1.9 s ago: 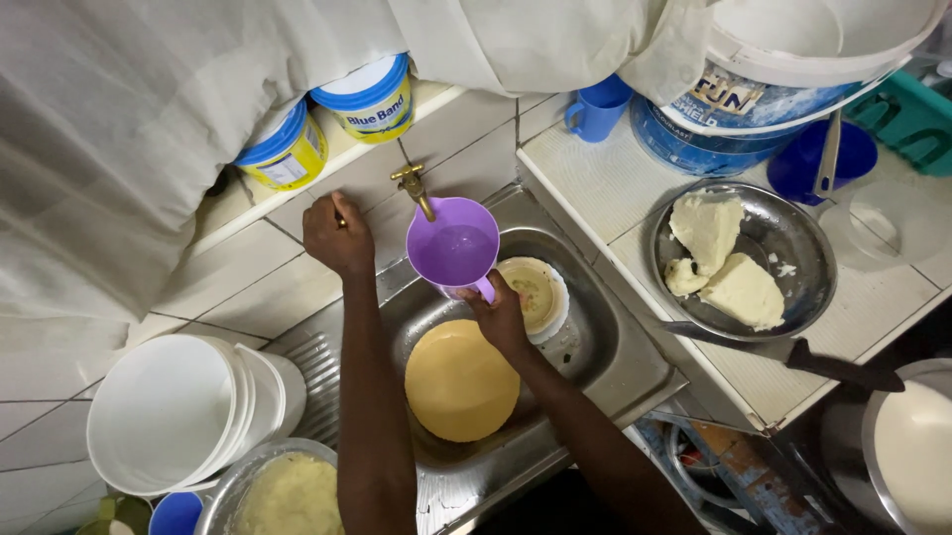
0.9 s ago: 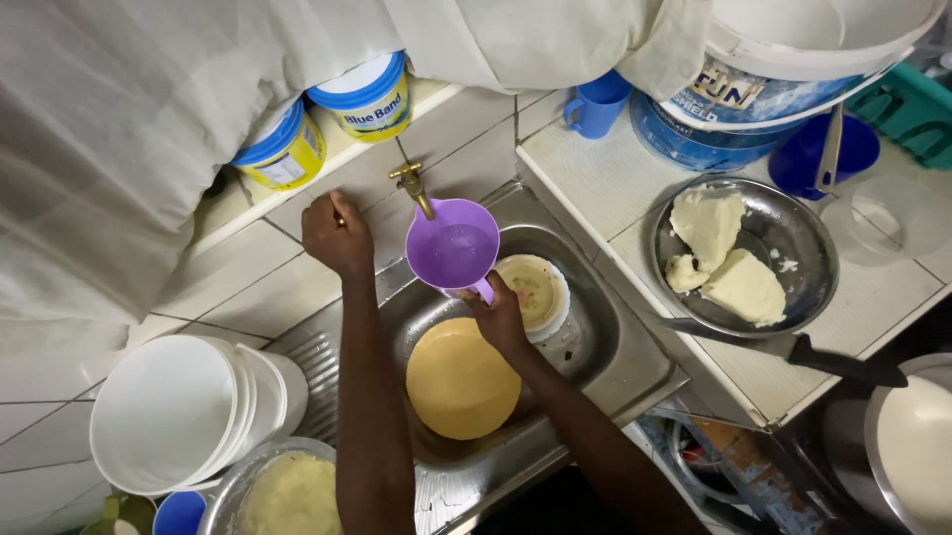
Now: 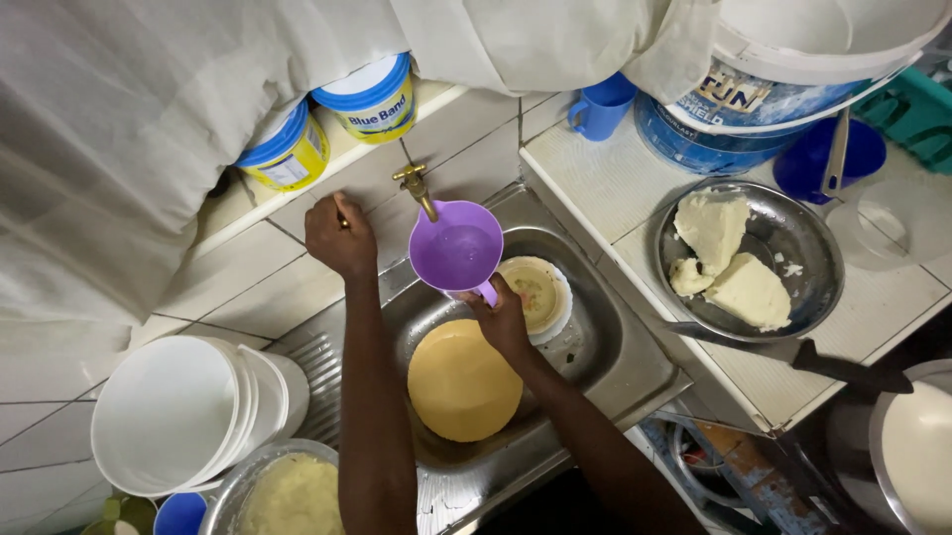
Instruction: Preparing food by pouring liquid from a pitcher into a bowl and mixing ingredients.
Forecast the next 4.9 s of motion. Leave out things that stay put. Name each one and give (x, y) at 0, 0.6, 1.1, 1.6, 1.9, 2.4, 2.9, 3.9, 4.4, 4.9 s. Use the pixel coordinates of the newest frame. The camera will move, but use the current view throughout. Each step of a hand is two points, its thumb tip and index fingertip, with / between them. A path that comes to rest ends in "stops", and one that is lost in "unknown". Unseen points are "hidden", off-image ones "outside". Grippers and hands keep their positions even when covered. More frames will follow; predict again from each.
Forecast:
left hand: (335, 193)/(346, 211) (337, 193)/(347, 210) (338, 192)/(349, 209) (339, 192)/(350, 209) (338, 192)/(349, 209) (331, 191)/(347, 206) (516, 263)/(484, 254) (626, 283)/(625, 286) (406, 206)/(399, 195) (363, 188)/(360, 187)
right hand: (457, 291)/(472, 287) (457, 288)/(472, 285) (459, 289)/(473, 284) (457, 290)/(472, 285) (457, 290)/(471, 284) (463, 290)/(473, 281) (467, 289)/(480, 272) (464, 284)/(481, 259) (460, 285)/(473, 270) (458, 285)/(472, 272)

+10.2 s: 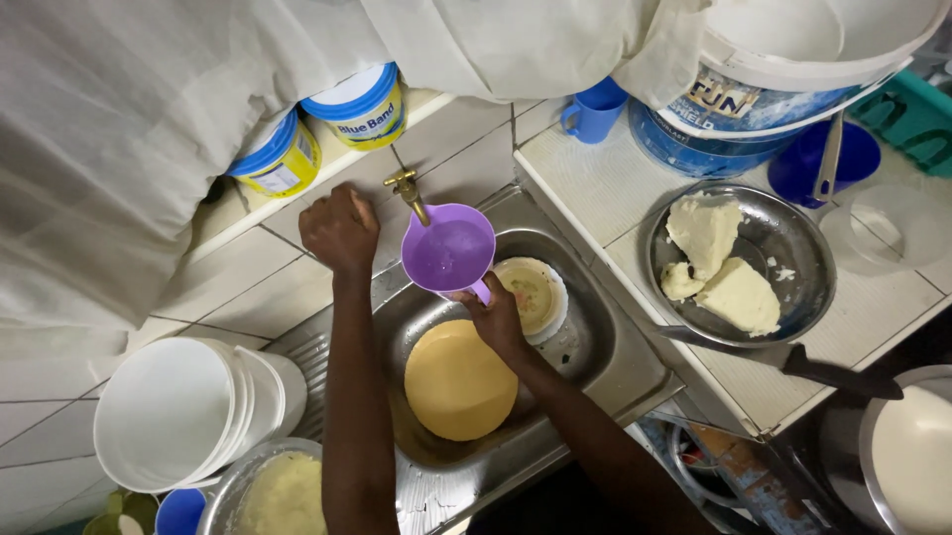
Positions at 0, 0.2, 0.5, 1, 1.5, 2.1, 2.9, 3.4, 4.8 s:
left hand: (353, 193)/(349, 196) (352, 193)/(349, 196) (351, 193)/(349, 196) (352, 193)/(351, 195) (353, 193)/(351, 196) (355, 192)/(353, 196) (356, 192)/(353, 193) (355, 191)/(353, 193) (419, 164)/(403, 177)

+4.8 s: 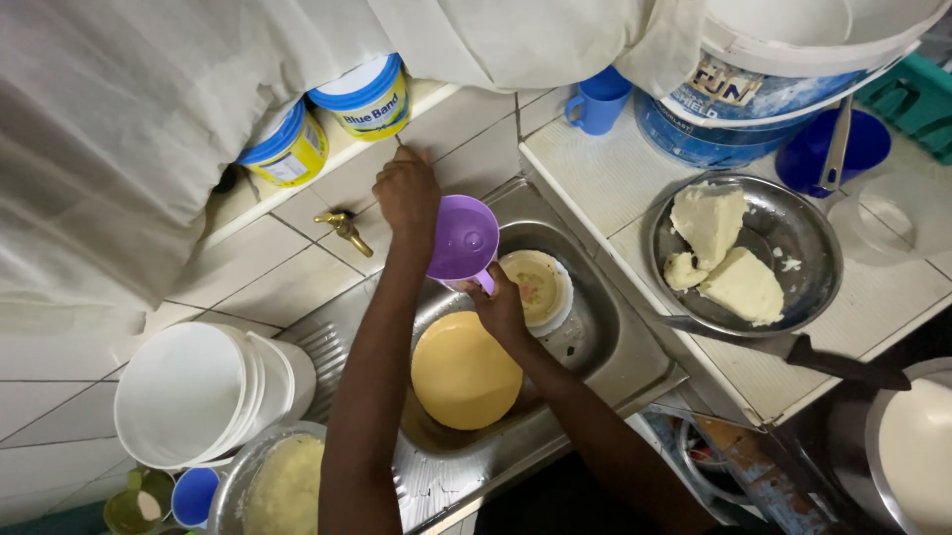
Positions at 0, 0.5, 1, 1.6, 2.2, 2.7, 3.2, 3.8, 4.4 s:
left hand: (421, 156)/(405, 169) (412, 170)/(407, 171) (408, 168)/(404, 171) (407, 171)/(405, 170) (419, 171)/(412, 157) (396, 154)/(398, 163) (393, 171)/(391, 173) stops
right hand: (460, 281)/(471, 271) (462, 280)/(473, 268) (462, 279)/(472, 267) (460, 279)/(472, 268) (460, 275)/(471, 266) (462, 278)/(470, 264) (461, 274)/(472, 276) (467, 266)/(475, 277) (476, 261)/(478, 277)

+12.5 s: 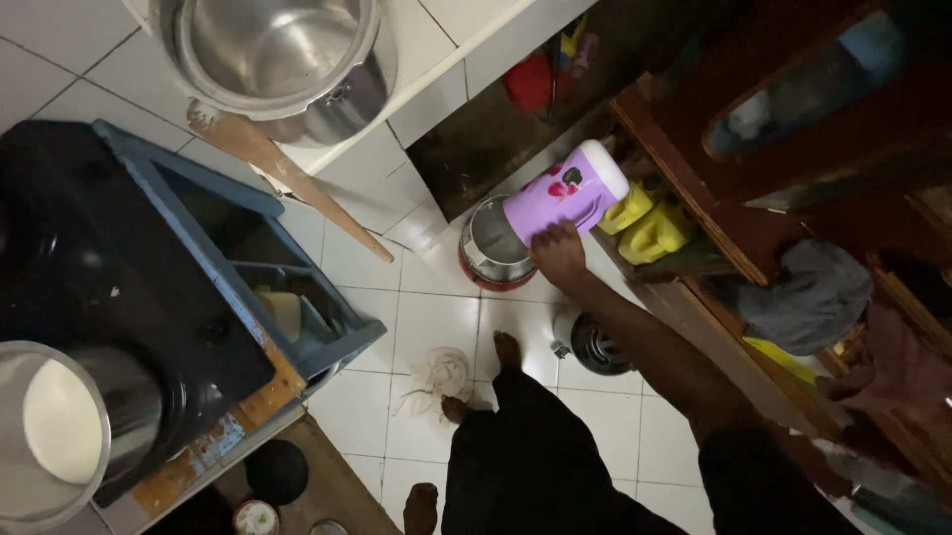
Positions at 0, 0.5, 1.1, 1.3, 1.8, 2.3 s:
purple plastic pitcher: (565, 195) (557, 227) (334, 481) outside outside outside
right hand: (527, 245)/(537, 245) (522, 242)/(544, 232) (361, 488)/(380, 476) outside outside outside

